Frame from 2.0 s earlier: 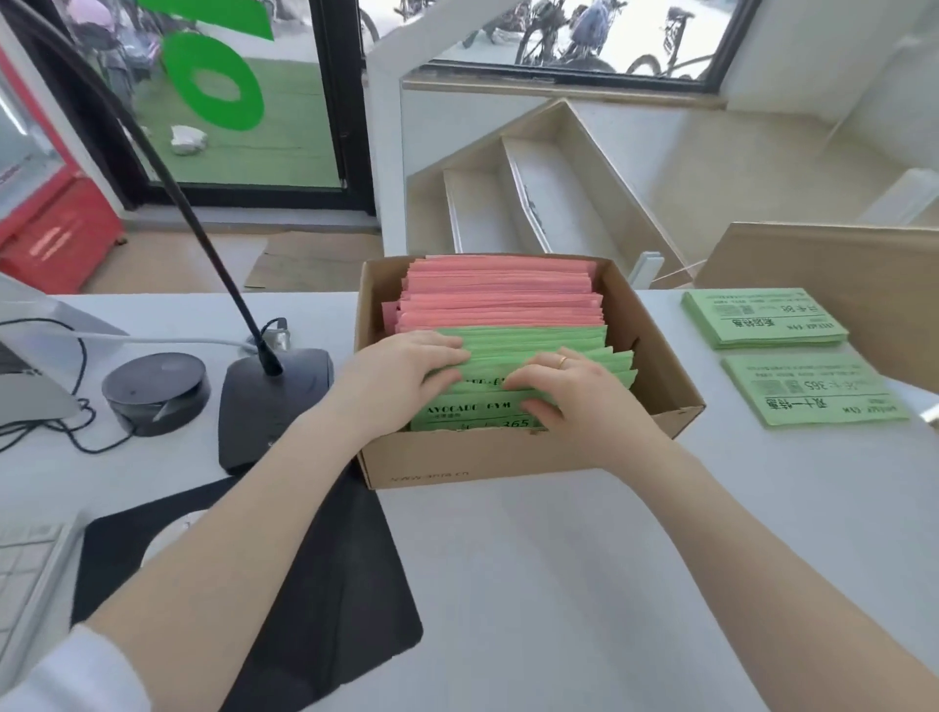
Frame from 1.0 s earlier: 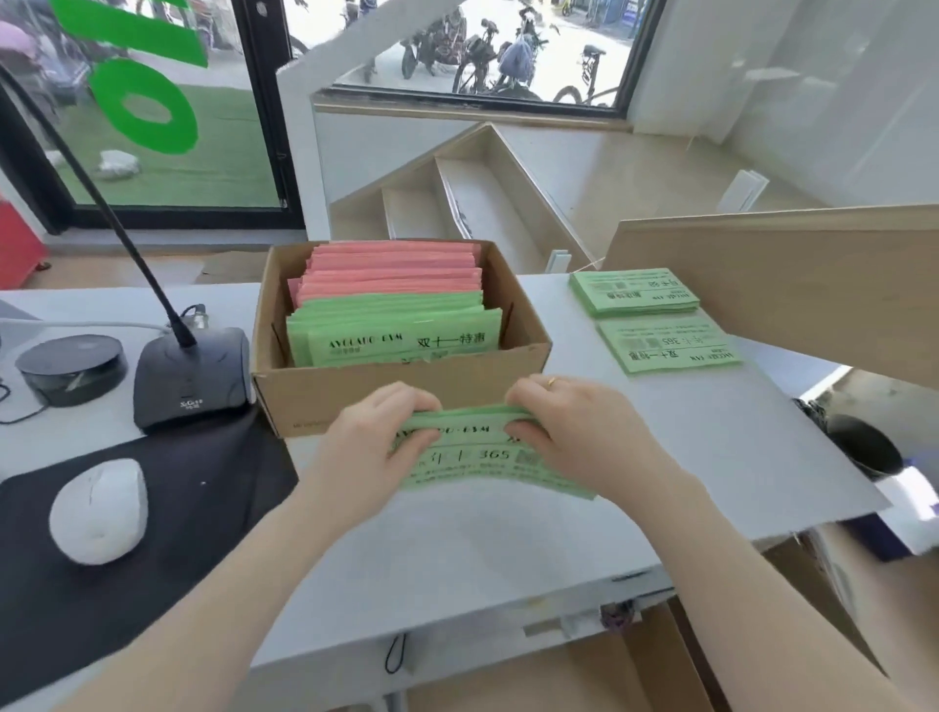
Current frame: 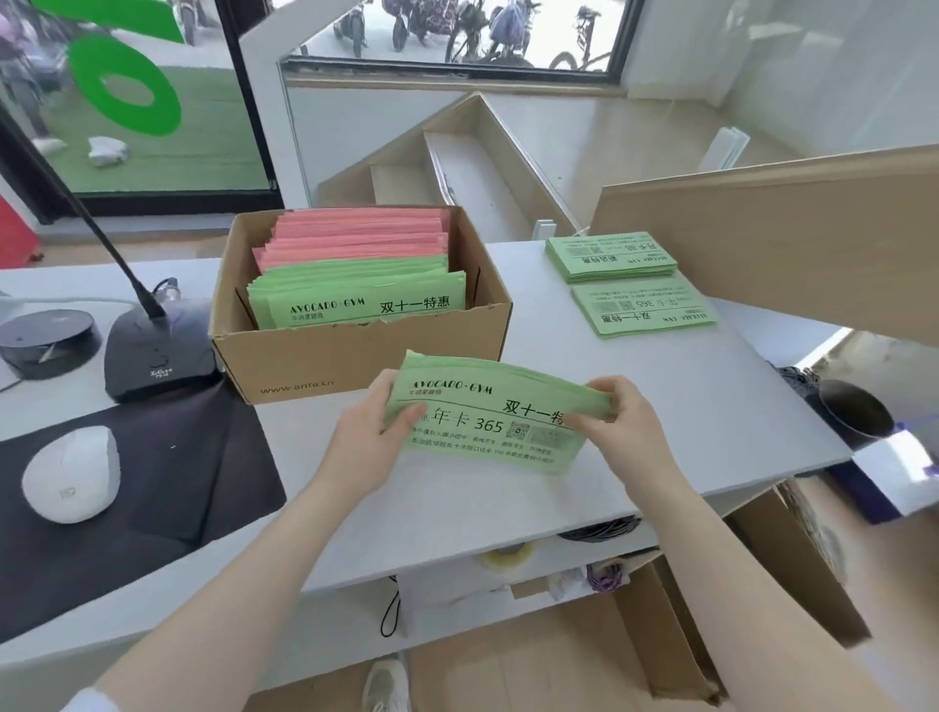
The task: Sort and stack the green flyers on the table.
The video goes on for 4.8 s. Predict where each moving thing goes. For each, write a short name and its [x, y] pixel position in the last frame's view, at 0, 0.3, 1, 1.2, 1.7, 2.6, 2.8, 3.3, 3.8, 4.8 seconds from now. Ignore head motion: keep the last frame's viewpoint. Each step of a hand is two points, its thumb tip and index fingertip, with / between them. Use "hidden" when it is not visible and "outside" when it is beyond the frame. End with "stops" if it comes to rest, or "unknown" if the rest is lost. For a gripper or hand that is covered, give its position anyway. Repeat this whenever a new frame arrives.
stack of green 365 flyers: [496, 415] [509, 383] [630, 338] [645, 331] [648, 302] stops
stack of green 365 flyers: [364, 301] [364, 301] [364, 301] [364, 301] [364, 301] [364, 301] [364, 301] [364, 301] [355, 324] [384, 400]
left hand: [423, 401]/[429, 386] [475, 341]/[477, 331] [607, 368]/[608, 355] [602, 336]/[600, 326] [604, 292]/[607, 287] [597, 285]/[590, 265] [590, 267]/[604, 258] [319, 282]/[334, 265] [323, 291]/[333, 261] [331, 382]/[326, 363]
right hand: [561, 414]/[578, 390] [514, 327]/[509, 280] [684, 286]/[684, 286] [704, 300]/[705, 296] [700, 295]/[702, 296] [675, 295]/[670, 277] [607, 275]/[590, 273] [392, 290]/[360, 268] [377, 306]/[366, 293] [436, 400]/[449, 388]

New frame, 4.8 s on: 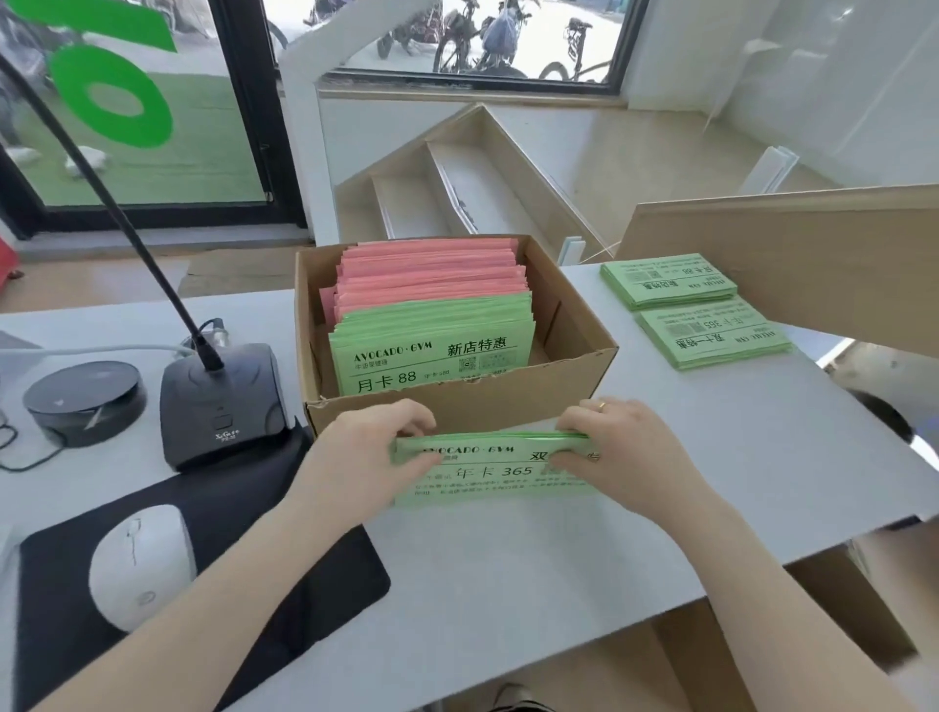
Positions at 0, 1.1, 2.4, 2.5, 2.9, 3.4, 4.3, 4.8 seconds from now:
stack of green 365 flyers: [494, 465] [606, 411] [716, 335] stops
stack of green 88 flyers: [433, 357] [433, 357] [433, 357] [433, 357] [433, 357] [433, 357] [431, 378] [461, 336]
left hand: [440, 450]/[433, 428] [577, 378]/[590, 351] [675, 307]/[641, 291] [683, 315]/[643, 302] [684, 317]/[646, 308] [649, 291]/[656, 288] [404, 362]/[406, 299] [433, 307]/[424, 286]
right hand: [553, 464]/[565, 449] [649, 368]/[657, 324] [772, 324]/[770, 318] [777, 324]/[766, 318] [768, 330]/[761, 313] [641, 308]/[628, 291] [462, 358]/[447, 337] [522, 300]/[512, 292]

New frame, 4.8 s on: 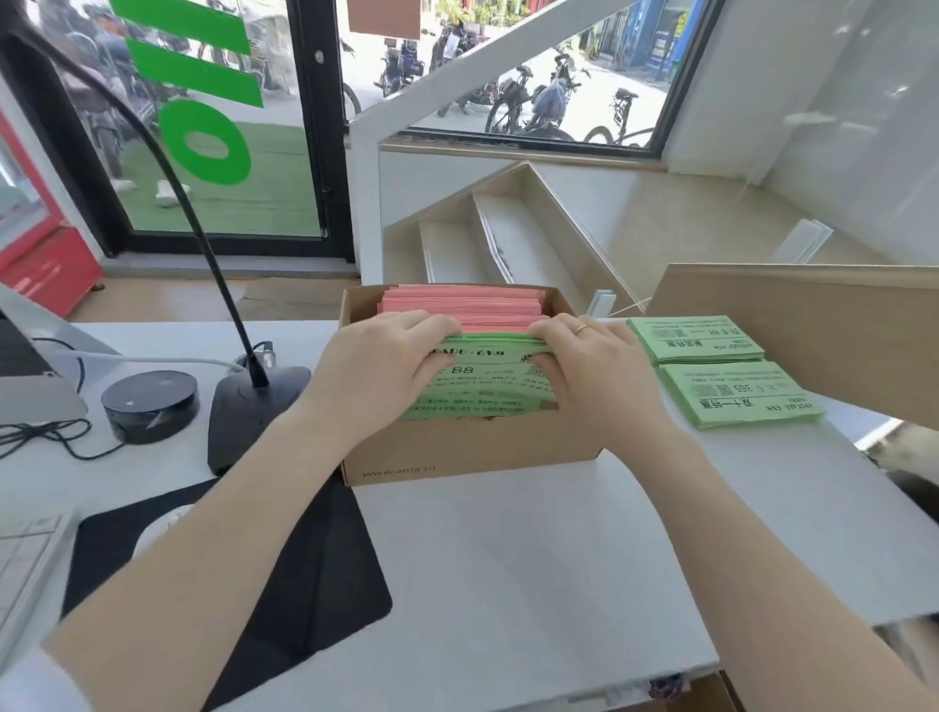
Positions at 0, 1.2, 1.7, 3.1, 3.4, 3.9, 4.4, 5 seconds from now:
stack of green 88 flyers: [484, 376] [582, 555] [625, 542] [741, 375] [705, 333] [689, 336] [695, 334] [701, 333]
left hand: [458, 348]/[453, 329] [524, 584]/[525, 551] [698, 477]/[703, 441] [719, 377]/[705, 354] [682, 336]/[671, 320] [666, 333]/[643, 326] [665, 325]/[645, 318] [584, 317]/[614, 307]
right hand: [540, 349]/[533, 341] [678, 582]/[673, 543] [683, 485]/[666, 459] [817, 384]/[813, 370] [770, 335]/[767, 328] [751, 333]/[756, 330] [758, 336]/[742, 331] [643, 342]/[621, 341]

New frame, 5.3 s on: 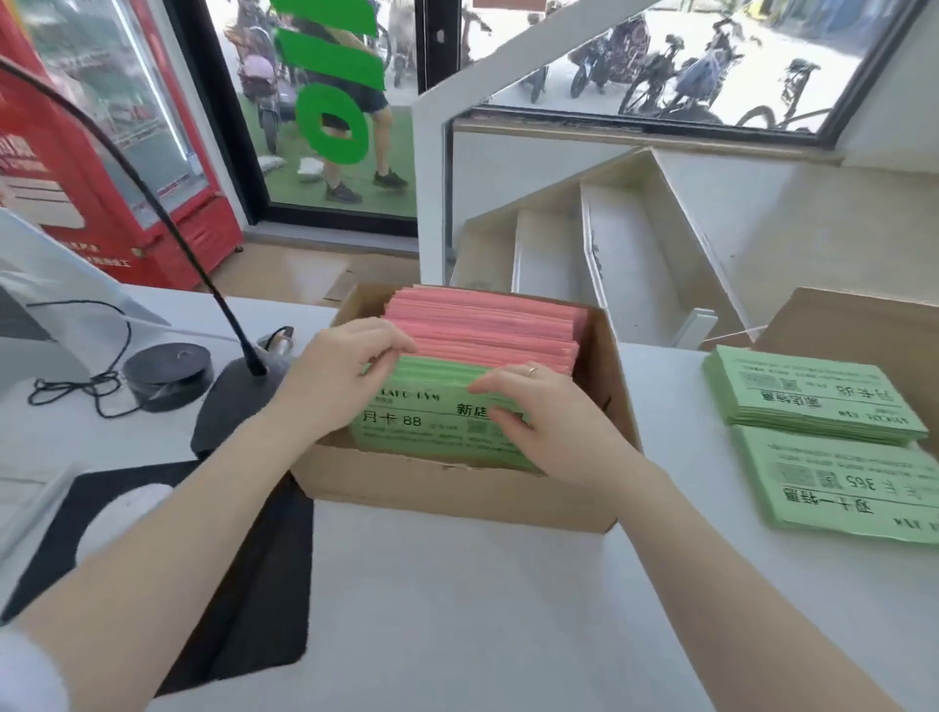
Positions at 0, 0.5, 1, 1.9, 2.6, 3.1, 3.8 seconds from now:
stack of green 88 flyers: [440, 421] [414, 418] [423, 431] outside [528, 690] [575, 706] [826, 570]
left hand: [392, 345]/[413, 351] [389, 395]/[423, 349] [374, 430]/[396, 405] [413, 668]/[401, 645] [428, 626]/[445, 596] [528, 595]/[576, 566] [719, 586]/[732, 569]
right hand: [495, 402]/[469, 380] [461, 404]/[443, 378] [458, 428]/[460, 413] outside outside/[636, 703] [645, 649]/[667, 575] outside

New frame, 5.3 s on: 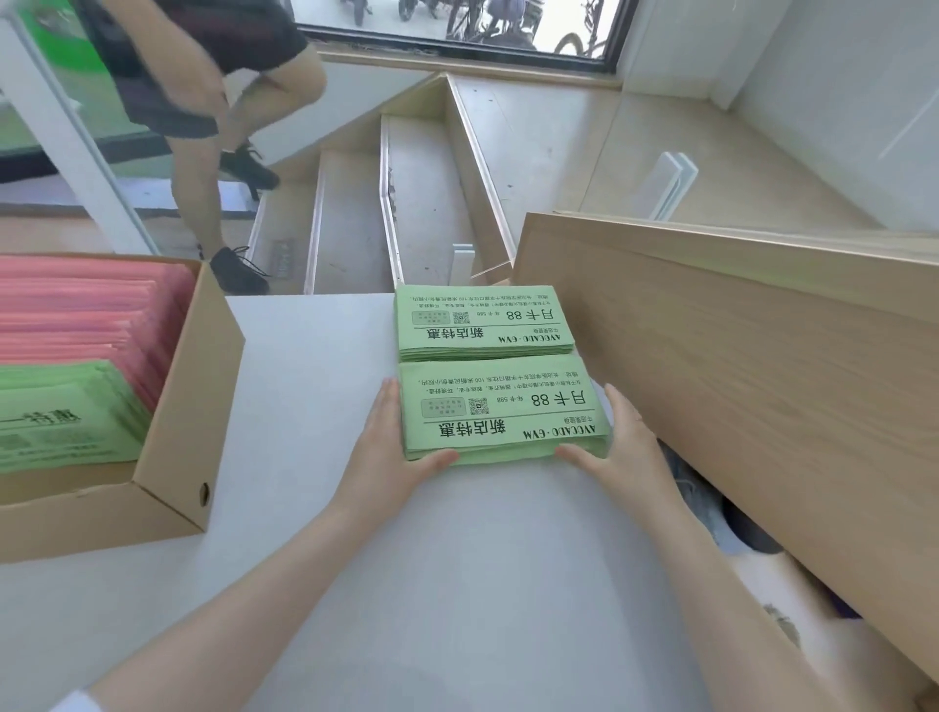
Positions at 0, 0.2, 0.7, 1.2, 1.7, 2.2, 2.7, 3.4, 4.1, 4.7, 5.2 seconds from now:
stack of green 365 flyers: [59, 426] [59, 426] [59, 426] [59, 426] [9, 435] outside outside outside outside [306, 523] [495, 413]
left hand: [454, 446]/[399, 370] [376, 420]/[358, 357] outside outside outside outside outside outside outside [209, 532]/[233, 513] [392, 398]/[386, 378]
right hand: [558, 445]/[594, 381] [486, 437]/[502, 381] [70, 416]/[63, 380] outside outside outside outside outside outside [382, 472]/[366, 473] [591, 410]/[604, 387]

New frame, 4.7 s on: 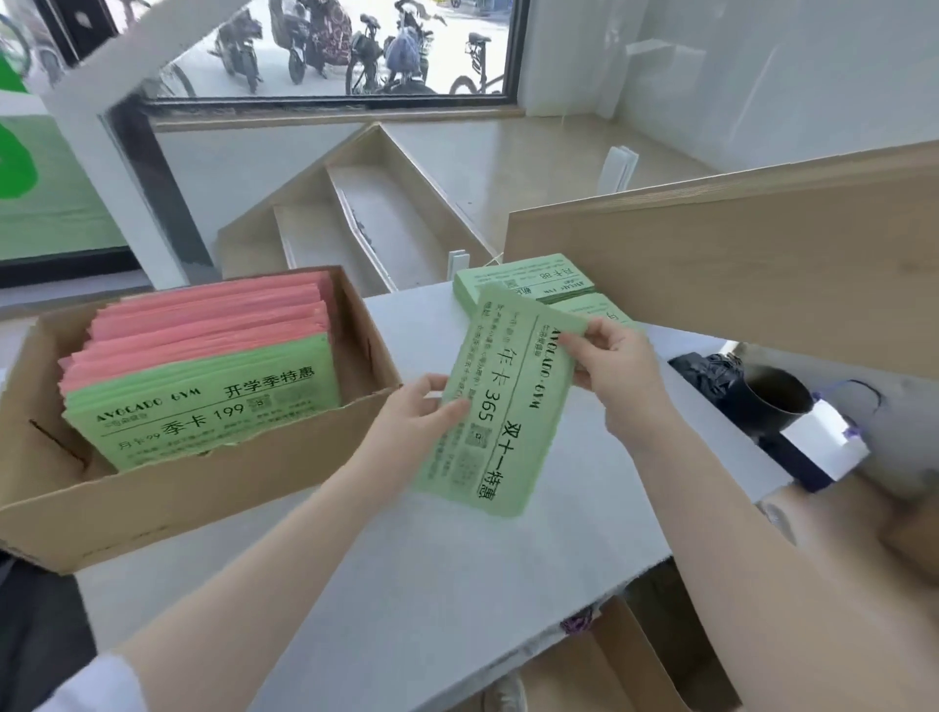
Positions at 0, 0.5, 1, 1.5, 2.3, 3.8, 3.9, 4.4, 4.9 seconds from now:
stack of green 365 flyers: [502, 399] [567, 333] [556, 335] [563, 332] stops
stack of green 199 flyers: [205, 408] [205, 408] [205, 408] [205, 408] [205, 408] [228, 423] [227, 411] [302, 504] [345, 558]
left hand: [468, 397]/[471, 389] [510, 326]/[500, 316] [497, 315]/[480, 305] [547, 372]/[488, 321] [520, 336]/[510, 310] [134, 427]/[150, 393] [137, 412]/[152, 383] [169, 522]/[202, 485] [215, 610]/[228, 576]
right hand: [560, 336]/[558, 333] [632, 312]/[635, 297] [622, 325]/[625, 315] [618, 344]/[617, 314] [534, 337]/[524, 325] [250, 390]/[257, 387] [239, 379]/[248, 370] [326, 464]/[319, 436] [452, 529]/[453, 514]

